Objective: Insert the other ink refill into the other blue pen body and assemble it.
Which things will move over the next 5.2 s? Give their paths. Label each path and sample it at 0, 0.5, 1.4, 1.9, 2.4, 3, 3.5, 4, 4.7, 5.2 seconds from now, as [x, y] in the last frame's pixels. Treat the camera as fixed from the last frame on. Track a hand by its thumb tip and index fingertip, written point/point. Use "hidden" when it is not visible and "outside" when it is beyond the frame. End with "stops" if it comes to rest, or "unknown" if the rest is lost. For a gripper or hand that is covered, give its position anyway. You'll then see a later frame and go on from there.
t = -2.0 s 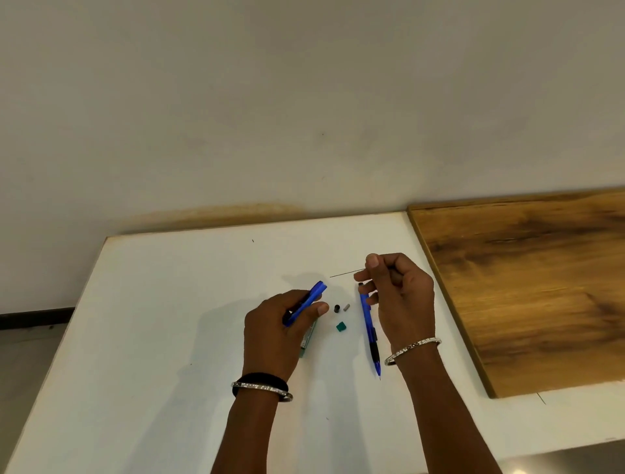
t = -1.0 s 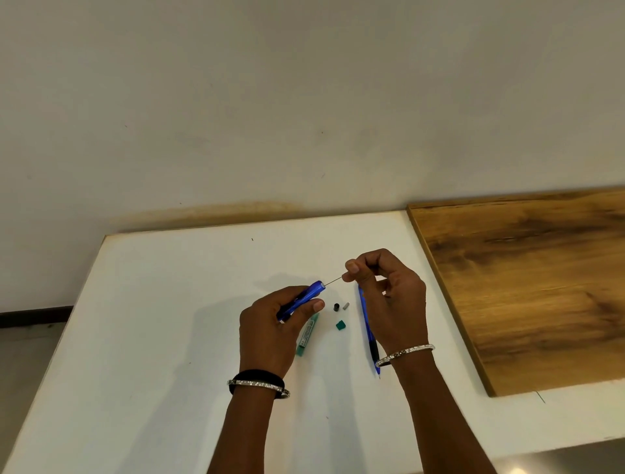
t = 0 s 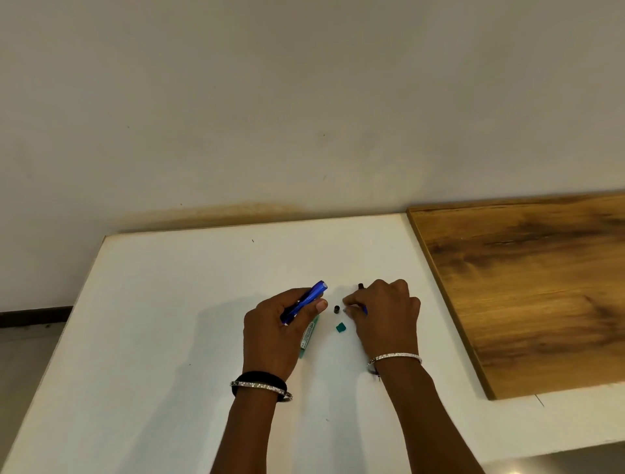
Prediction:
blue mechanical pencil with black grip: [291, 314] [289, 316] [288, 317] [290, 319] [289, 317] [290, 315] [293, 316] [305, 312] [390, 306] [394, 305]
small grey eraser plug: [346, 309] [348, 275] [323, 299] [325, 297] [320, 292] [322, 288] hidden hidden hidden hidden
small black pencil cap: [337, 310] [337, 310] [337, 310] [337, 310] [336, 308] [334, 284] [325, 292] [342, 277] hidden hidden
left hand: [323, 302]/[314, 287] [321, 304]/[311, 290] [309, 306]/[301, 292] [319, 310]/[312, 300] [315, 304]/[306, 292] [315, 301]/[309, 286] [319, 303]/[313, 290] [330, 303]/[329, 288] [343, 327]/[356, 318] [342, 324]/[354, 316]
right hand: [348, 297]/[347, 287] [353, 276]/[351, 273] [331, 296]/[328, 296] [329, 291]/[323, 292] [335, 305]/[334, 293] [339, 280]/[335, 272] [330, 291]/[323, 283] [332, 277]/[320, 280] [425, 267]/[418, 292] [427, 270]/[422, 286]

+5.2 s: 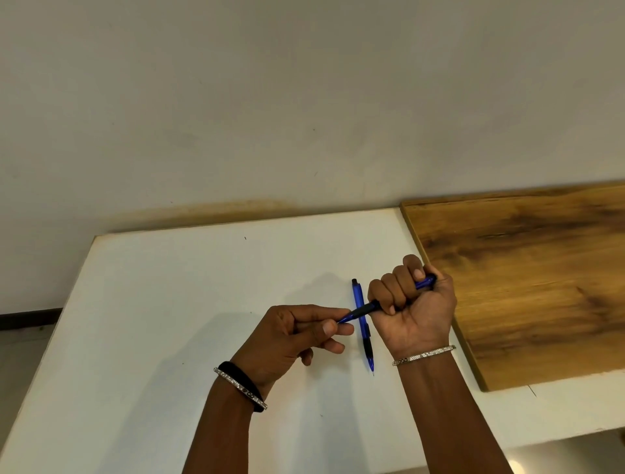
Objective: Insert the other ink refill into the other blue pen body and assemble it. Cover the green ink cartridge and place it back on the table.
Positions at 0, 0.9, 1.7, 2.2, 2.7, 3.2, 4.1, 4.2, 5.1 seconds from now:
blue mechanical pencil with black grip: [387, 300] [389, 299] [413, 297] [395, 298] [375, 279] [377, 321] [370, 325] stops
small black pencil cap: hidden [437, 275] [463, 281] [442, 280] [403, 246] [372, 275] [356, 282] stops
small green case cap: [335, 323] [335, 323] [335, 323] [335, 323] [335, 323] [335, 323] [335, 323] [336, 324] [334, 308]
left hand: [335, 320]/[347, 312] [335, 321]/[349, 311] [316, 306]/[327, 302] [341, 312]/[344, 315] [319, 304]/[330, 312] [328, 306]/[328, 311] [340, 315]/[332, 308] [341, 317]/[333, 311] [328, 307]/[327, 308]
right hand: [420, 264]/[415, 280] [425, 261]/[418, 281] [464, 267]/[434, 288] [442, 265]/[419, 285] [368, 258]/[377, 258] [359, 294]/[377, 300] [367, 285]/[379, 285] [376, 283]/[382, 284] [342, 315]/[325, 302]

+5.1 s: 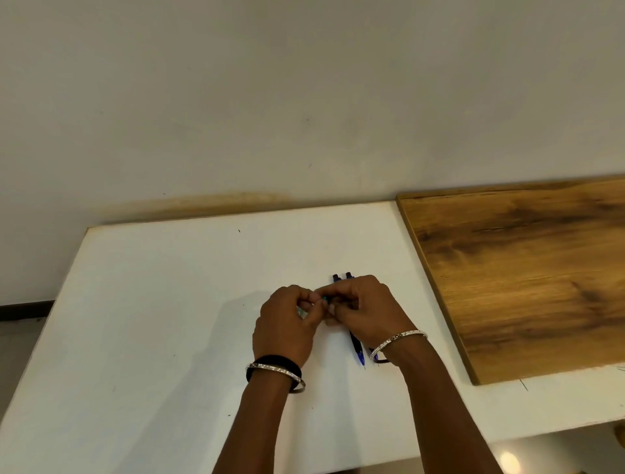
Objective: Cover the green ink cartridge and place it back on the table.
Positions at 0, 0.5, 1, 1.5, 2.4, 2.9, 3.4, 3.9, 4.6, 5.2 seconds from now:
blue mechanical pencil with black grip: [362, 317] [362, 317] [362, 317] [362, 317] [362, 317] [362, 317] [350, 318] [302, 322] [314, 323] [304, 327]
blue mechanical pencil with black grip: [350, 320] [350, 320] [350, 320] [350, 320] [350, 320] [350, 320] [340, 320] [296, 330] [291, 331] [291, 331]
small black pencil cap: [349, 275] hidden hidden hidden hidden hidden [335, 275] [293, 279] [307, 278] [294, 283]
translucent green refill case: [299, 318] [293, 319] [298, 314] [299, 308] [298, 308] [292, 294] [271, 297] [253, 296] stops
small green case cap: [325, 300] [324, 295] [323, 290] [322, 293] [321, 295] [307, 278] [286, 274] [267, 274] stops
left hand: [320, 299]/[318, 301] [306, 308]/[288, 310] [313, 307]/[300, 309] [317, 301]/[306, 299] [314, 303]/[308, 298] [307, 291]/[298, 287] [287, 285]/[281, 283] [271, 284]/[263, 283] stops
right hand: [333, 308]/[317, 294] [342, 292]/[337, 286] [325, 296]/[323, 292] [330, 291]/[322, 291] [330, 293]/[321, 295] [337, 269]/[339, 271] [324, 306]/[350, 294] [282, 312]/[302, 301] [294, 309]/[314, 309] [290, 309]/[309, 308]

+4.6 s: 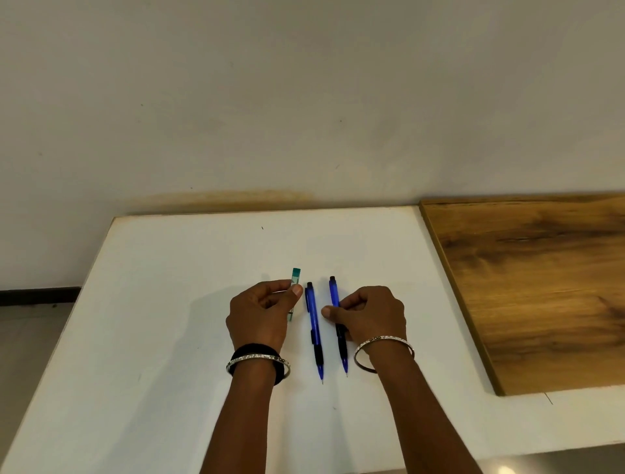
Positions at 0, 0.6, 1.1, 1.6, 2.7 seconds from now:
small black pencil cap: [332, 279] [318, 283] stops
translucent green refill case: [293, 294] [292, 298] [298, 300] [345, 299] [357, 322]
small green case cap: [296, 273] [295, 275] [301, 278] [351, 277] [351, 300]
left hand: [299, 283]/[291, 282] [299, 285]/[290, 283] [305, 288]/[297, 286] [337, 287]/[329, 296] [318, 300]/[305, 295]
right hand: [318, 309]/[337, 310] [314, 309]/[332, 309] [317, 306]/[332, 309] [350, 281]/[347, 288] [348, 300]/[357, 297]

